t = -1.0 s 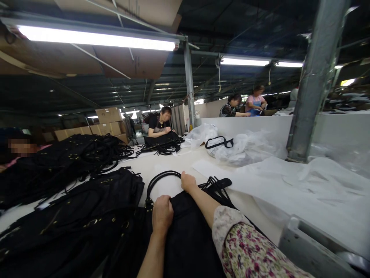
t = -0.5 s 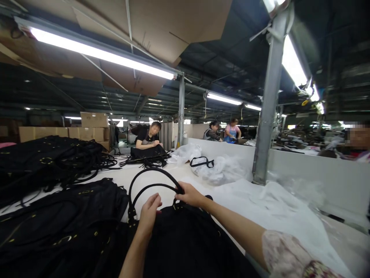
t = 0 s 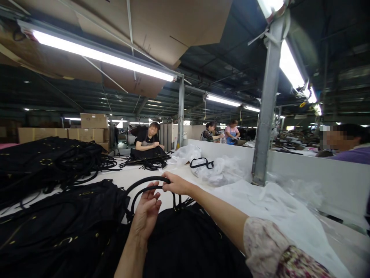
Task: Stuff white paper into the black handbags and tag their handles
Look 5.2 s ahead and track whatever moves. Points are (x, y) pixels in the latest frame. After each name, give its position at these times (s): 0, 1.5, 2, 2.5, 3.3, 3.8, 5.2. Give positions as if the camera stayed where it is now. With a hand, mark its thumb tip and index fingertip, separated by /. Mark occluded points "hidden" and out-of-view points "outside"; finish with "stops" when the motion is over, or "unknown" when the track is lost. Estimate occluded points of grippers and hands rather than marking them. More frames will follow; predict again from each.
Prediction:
black handbag: (185, 243) hidden hidden (179, 249) (177, 249) (185, 252) (187, 248)
small white handle tag: hidden (274, 211) (262, 197) (232, 203) (169, 217) (171, 216) (159, 194)
right hand: (165, 192)/(159, 185) (274, 214)/(275, 211) (252, 187)/(249, 188) unknown

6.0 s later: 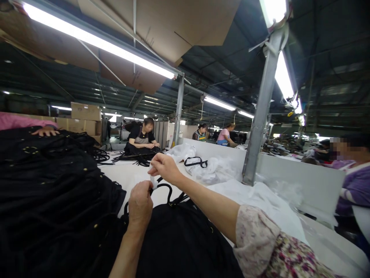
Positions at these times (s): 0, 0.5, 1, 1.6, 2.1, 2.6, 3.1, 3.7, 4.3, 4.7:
black handbag: (182, 243) (186, 255) outside outside outside outside outside outside outside (161, 276)
small white handle tag: (153, 182) (144, 184) (149, 185) stops
left hand: (146, 189)/(152, 188) (142, 199)/(143, 191) (150, 237)/(151, 229) outside outside outside outside outside outside outside
right hand: (152, 162)/(153, 163) (163, 198)/(157, 193) outside/(172, 274) outside outside outside outside outside outside outside

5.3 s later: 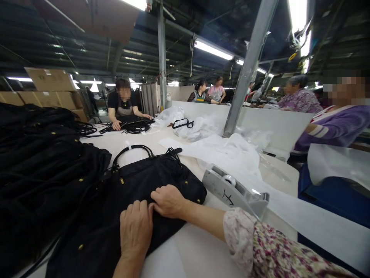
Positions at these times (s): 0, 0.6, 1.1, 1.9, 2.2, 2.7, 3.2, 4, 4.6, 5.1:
black handbag: (142, 197) (138, 198) (137, 209) (138, 207) (141, 205) (141, 211) (141, 207) (139, 210) (133, 205) (142, 199)
left hand: (148, 206)/(146, 212) (146, 205)/(146, 210) (121, 217)/(119, 226) (115, 239)/(114, 225) (123, 236)/(121, 222) (99, 260)/(117, 249) (109, 247)/(121, 237) (122, 266)/(135, 258) (164, 216)/(168, 211) (169, 218)/(179, 206)
right hand: (150, 203)/(158, 198) (151, 202)/(157, 194) (147, 203)/(153, 204) (178, 212)/(170, 193) (173, 204)/(174, 197) (191, 204)/(181, 205) (158, 226)/(161, 215) (165, 237)/(162, 237) (171, 244)/(165, 240) (196, 202)/(190, 198)

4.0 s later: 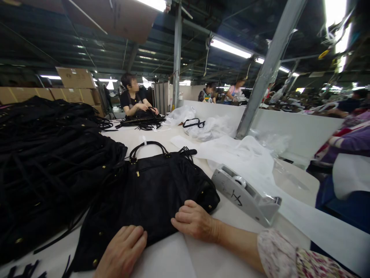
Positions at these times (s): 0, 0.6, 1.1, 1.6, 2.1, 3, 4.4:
black handbag: (153, 197) (148, 192) (156, 188) (156, 190) (156, 191) (142, 202) (166, 191)
left hand: (141, 239)/(150, 236) (175, 205)/(179, 201) (179, 208)/(189, 198) (182, 215)/(197, 204) (185, 221)/(199, 210) (187, 220)/(195, 217) (79, 224)/(84, 227)
right hand: (176, 223)/(173, 223) (181, 230)/(175, 226) (206, 197)/(200, 192) (224, 223)/(209, 208) (176, 161)/(173, 156) (124, 177)/(119, 175) (114, 257)/(98, 252)

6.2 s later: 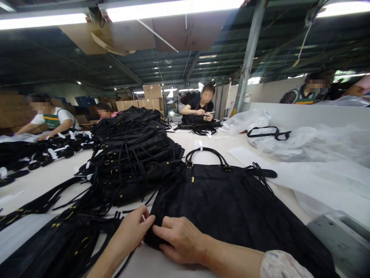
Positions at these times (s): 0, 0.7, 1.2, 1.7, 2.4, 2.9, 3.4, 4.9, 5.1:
black handbag: (228, 215) (228, 205) (219, 210) (215, 206) hidden hidden hidden (208, 210) (209, 208)
long white paper strip: (205, 158) (205, 158) (205, 158) (205, 158) (205, 158) (202, 157) (209, 143) (214, 198) (216, 200)
left hand: (156, 215)/(150, 220) (176, 191)/(181, 180) (178, 203)/(182, 203) (192, 220)/(199, 212) unknown
right hand: (163, 248)/(157, 236) (158, 250)/(155, 239) (178, 196)/(176, 204) (213, 226)/(210, 226) unknown

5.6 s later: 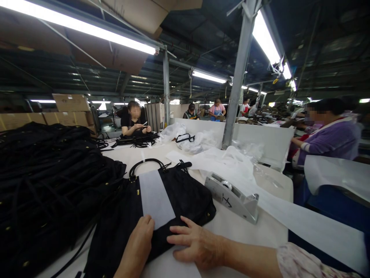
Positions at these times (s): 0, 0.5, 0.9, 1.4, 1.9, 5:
long white paper strip: (157, 199) (158, 202) (157, 204) (159, 210) (158, 219) hidden
left hand: (143, 231)/(154, 231) (144, 236)/(154, 240) (145, 236)/(155, 241) (147, 245)/(156, 250) (153, 268)/(157, 258) unknown
right hand: (183, 260)/(176, 260) (186, 258)/(180, 265) (183, 258)/(183, 260) (184, 253)/(181, 253) (180, 237)/(183, 240) (243, 186)/(236, 183)

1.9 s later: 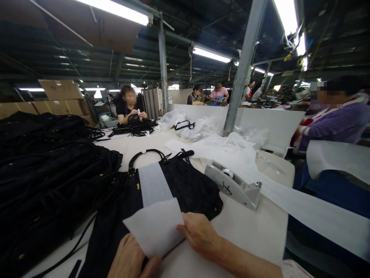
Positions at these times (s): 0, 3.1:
right hand: (179, 226)/(182, 229) (245, 175)/(238, 171)

